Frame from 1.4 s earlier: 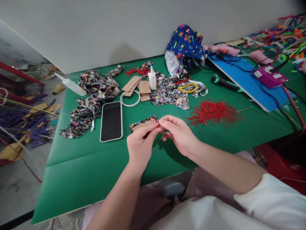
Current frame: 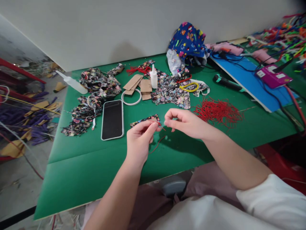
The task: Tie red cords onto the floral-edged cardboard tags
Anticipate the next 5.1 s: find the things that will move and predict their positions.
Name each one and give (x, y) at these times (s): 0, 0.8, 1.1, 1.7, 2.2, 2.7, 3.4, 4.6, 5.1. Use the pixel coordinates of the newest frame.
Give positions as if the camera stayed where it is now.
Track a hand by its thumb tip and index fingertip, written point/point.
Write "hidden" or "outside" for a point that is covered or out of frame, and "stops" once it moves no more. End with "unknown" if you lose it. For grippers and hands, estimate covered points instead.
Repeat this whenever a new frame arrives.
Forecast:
red cord: (160, 126) (158, 127) (156, 128) (158, 126) (157, 123) (156, 126) (157, 134) (156, 122) (157, 123)
left hand: (157, 123)/(157, 124) (164, 128)/(165, 127) (163, 128)/(165, 128) (161, 126)/(160, 124) (155, 124)/(156, 123) (150, 120)/(153, 123) (167, 132)/(169, 136) (158, 125)/(160, 128) (163, 127)/(164, 130)
right hand: (164, 122)/(167, 126) (159, 125)/(159, 126) (159, 127)/(158, 126) (162, 127)/(157, 126) (159, 126)/(156, 119) (161, 131)/(156, 125) (159, 126)/(163, 129) (161, 119)/(158, 123) (161, 119)/(159, 123)

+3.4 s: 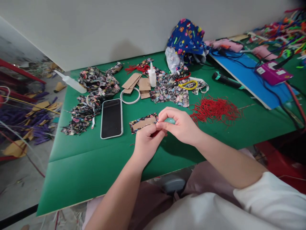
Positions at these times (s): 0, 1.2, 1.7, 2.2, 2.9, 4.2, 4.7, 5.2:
red cord: (155, 132) (154, 120) (155, 121) (150, 126) (149, 126) (151, 126) (151, 127) (149, 126)
left hand: (165, 130)/(168, 134) (156, 123)/(158, 126) (161, 125)/(163, 128) (149, 119)/(154, 121) (145, 118)/(151, 122) (148, 119)/(153, 121) (149, 121)/(153, 123) (145, 121)/(149, 124)
right hand: (157, 124)/(161, 127) (158, 117)/(156, 121) (158, 117)/(157, 122) (155, 128)/(151, 128) (156, 128)/(148, 126) (164, 123)/(155, 123) (162, 129)/(155, 131) (153, 131)/(149, 130)

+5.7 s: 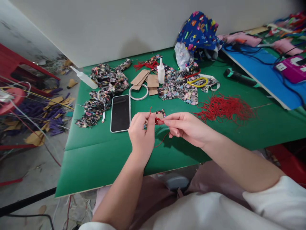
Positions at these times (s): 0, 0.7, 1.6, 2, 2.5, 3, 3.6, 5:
red cord: (158, 121) (161, 124) (164, 120) stops
left hand: (153, 115)/(156, 120) (158, 114)/(160, 122) (162, 116)/(164, 120) (167, 121)/(166, 121) (165, 120)/(164, 118) (164, 119)/(165, 118) (160, 114)/(158, 116) (160, 120)/(161, 116)
right hand: (164, 122)/(161, 124) (166, 119)/(166, 123) (168, 118)/(162, 118) (168, 117)/(164, 119) (167, 118)/(166, 118) (168, 116)/(168, 119) stops

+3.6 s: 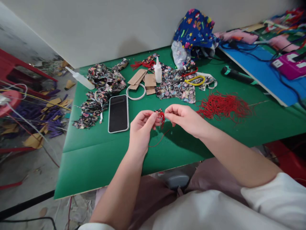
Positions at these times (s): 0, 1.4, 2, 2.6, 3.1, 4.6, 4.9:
left hand: (156, 114)/(155, 116) (157, 119)/(158, 116) (160, 121)/(162, 118) (160, 122)/(163, 118) (159, 122)/(162, 118) (160, 123)/(163, 121) (134, 115)/(119, 102)

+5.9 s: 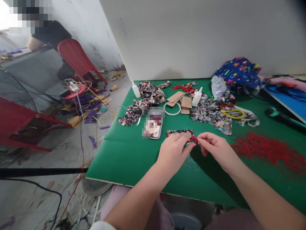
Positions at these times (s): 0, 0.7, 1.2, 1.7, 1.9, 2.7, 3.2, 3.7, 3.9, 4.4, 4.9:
red cord: (194, 140) (196, 138) (197, 135) (208, 131) (215, 128) (196, 127) (196, 131) stops
left hand: (194, 144)/(193, 140) (193, 142)/(195, 142) (196, 152)/(195, 155) (196, 150)/(195, 151) (197, 149)/(196, 152) (197, 131)/(193, 132) (200, 137)/(191, 141) (196, 136)/(192, 134) (195, 135)/(192, 133) (194, 133)/(194, 133) (194, 132)/(195, 131)
right hand: (197, 138)/(196, 141) (200, 135)/(199, 138) (204, 132)/(204, 134) (215, 127)/(215, 130) (221, 126)/(220, 126) (201, 122)/(201, 124) (201, 128)/(198, 128) (199, 129)/(196, 130) (199, 129)/(196, 130) (199, 130)/(193, 128) (200, 130)/(196, 131)

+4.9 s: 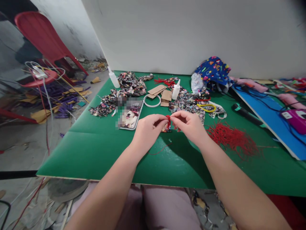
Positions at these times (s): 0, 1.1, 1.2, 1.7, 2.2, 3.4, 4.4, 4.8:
red cord: (169, 121) (168, 125) (168, 125) (169, 127) (168, 125) (169, 127) (166, 128) (165, 132)
left hand: (166, 121)/(168, 121) (166, 124)/(166, 127) (166, 125)/(165, 129) (166, 128)/(168, 134) (165, 126)/(165, 133) (166, 129)/(168, 134) (165, 121)/(165, 117) (169, 124)/(166, 120)
right hand: (171, 119)/(169, 120) (169, 123)/(169, 123) (169, 124)/(169, 125) (170, 127)/(170, 127) (169, 123)/(168, 126) (169, 126)/(170, 128) (168, 123)/(164, 120) (165, 128)/(165, 131)

